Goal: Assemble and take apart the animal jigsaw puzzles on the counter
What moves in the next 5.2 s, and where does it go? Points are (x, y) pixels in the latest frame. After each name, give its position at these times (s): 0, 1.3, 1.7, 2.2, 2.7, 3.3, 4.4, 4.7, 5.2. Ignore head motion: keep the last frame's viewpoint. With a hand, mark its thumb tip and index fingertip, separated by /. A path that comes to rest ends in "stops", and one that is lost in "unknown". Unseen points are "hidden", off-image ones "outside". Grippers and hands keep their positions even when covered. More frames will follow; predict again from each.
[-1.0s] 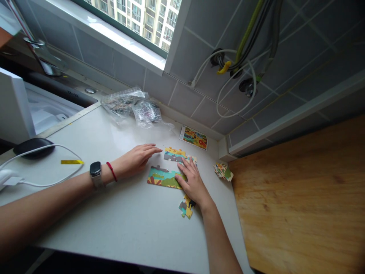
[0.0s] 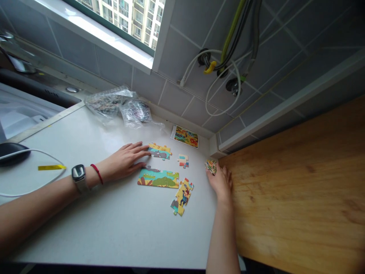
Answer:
green treetop puzzle piece: hidden (158, 173) (157, 175) (160, 170) (158, 172) (146, 143) (156, 141) stops
left hand: (146, 163)/(152, 155) (149, 172)/(156, 166) (153, 173)/(159, 165) (152, 169)/(158, 163) (152, 179)/(160, 163) (144, 151)/(145, 137) (152, 143)/(155, 142) (152, 140)/(154, 139) (152, 140)/(154, 139)
right hand: (207, 168)/(214, 161) (165, 178)/(161, 165) (162, 175)/(159, 166) (166, 169)/(168, 164) (164, 167)/(167, 164) (154, 174)/(157, 159) (158, 175)/(157, 162) (170, 171)/(167, 161) (214, 174)/(219, 166)

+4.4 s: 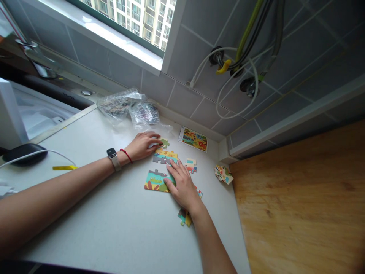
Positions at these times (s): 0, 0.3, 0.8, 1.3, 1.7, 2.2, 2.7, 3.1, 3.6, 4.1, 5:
beige, green and blue puzzle piece: hidden hidden (225, 177) (225, 181) (172, 193) (161, 156) (164, 161) (171, 172) (168, 178) (189, 164) (174, 143)
left hand: (159, 145)/(162, 144) (160, 143)/(162, 142) (159, 143)/(161, 141) (157, 142)/(161, 144) (162, 180)/(172, 170) (158, 158)/(155, 160) (162, 160)/(156, 153) (169, 175)/(161, 166) (162, 181)/(166, 171) (158, 150)/(162, 145) (158, 148)/(162, 146)
right hand: (165, 179)/(164, 166) (177, 176)/(174, 165) (223, 181)/(230, 172) (225, 188)/(228, 176) (184, 200)/(177, 181) (176, 179)/(172, 172) (175, 180)/(171, 181) (176, 180)/(173, 185) (169, 185)/(168, 195) (183, 167)/(179, 176) (171, 142)/(173, 140)

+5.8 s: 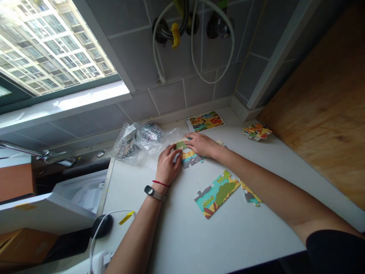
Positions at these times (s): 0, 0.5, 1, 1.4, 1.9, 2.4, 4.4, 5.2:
yellow, blue and gray puzzle section: (191, 158) (191, 158) (191, 158) (191, 158) (191, 158) (189, 159) (175, 189) (175, 189)
left hand: (180, 155)/(182, 151) (179, 154)/(181, 151) (180, 155)/(181, 152) (179, 154)/(181, 152) (186, 167)/(183, 161) (186, 166)/(180, 158) (190, 173)/(191, 165) (182, 165)/(180, 164)
right hand: (187, 146)/(183, 144) (186, 146)/(183, 144) (186, 145)/(182, 144) (220, 136)/(213, 133) (244, 163)/(235, 160) (200, 162)/(194, 152) unknown

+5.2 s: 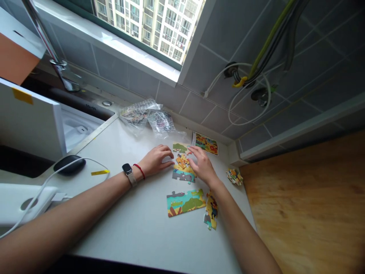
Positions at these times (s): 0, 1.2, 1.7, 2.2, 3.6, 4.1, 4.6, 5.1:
left hand: (175, 163)/(173, 161) (174, 179)/(178, 166) (175, 179)/(179, 167) (175, 180)/(180, 164) (173, 178)/(184, 162) (173, 167)/(177, 163) (173, 164)/(176, 162) (173, 164)/(175, 162)
right hand: (189, 158)/(185, 147) (185, 165)/(181, 164) (184, 167)/(179, 165) (183, 168)/(178, 166) (200, 181)/(198, 168) (236, 182)/(237, 173) (234, 183)/(237, 180) (235, 181)/(236, 171)

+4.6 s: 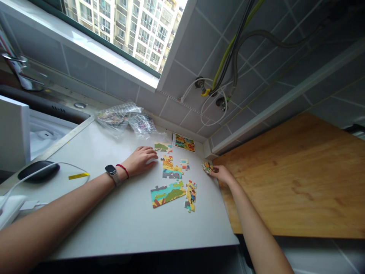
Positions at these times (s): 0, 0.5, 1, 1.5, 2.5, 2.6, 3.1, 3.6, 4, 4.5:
orange and brown puzzle piece: (208, 167) (210, 166) (206, 164) (165, 159) (166, 158) (167, 157) (158, 156) (158, 160) stops
left hand: (156, 162)/(158, 160) (156, 161)/(157, 160) (156, 161)/(158, 160) (163, 164)/(162, 167) (162, 163)/(163, 150) (161, 160)/(162, 150) (155, 150)/(157, 147) (156, 154)/(158, 154) (157, 154)/(161, 154) (158, 165)/(162, 158)
right hand: (208, 173)/(210, 170) (209, 171)/(210, 163) (206, 170)/(205, 161) (164, 167)/(165, 153) (171, 162)/(172, 163) (171, 162)/(170, 164) (180, 159)/(177, 157) (175, 162)/(171, 160) (174, 162)/(170, 160) (166, 167)/(163, 160)

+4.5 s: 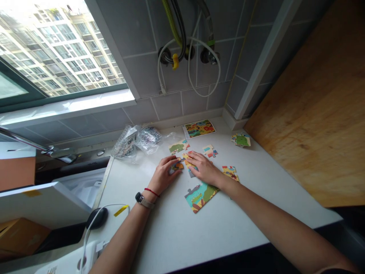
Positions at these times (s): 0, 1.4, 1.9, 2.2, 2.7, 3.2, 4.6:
right hand: (189, 166)/(183, 160) (189, 167)/(183, 163) (188, 168)/(182, 161) (189, 168)/(182, 163) (189, 170)/(183, 162) (189, 170)/(183, 162) (178, 155)/(175, 153)

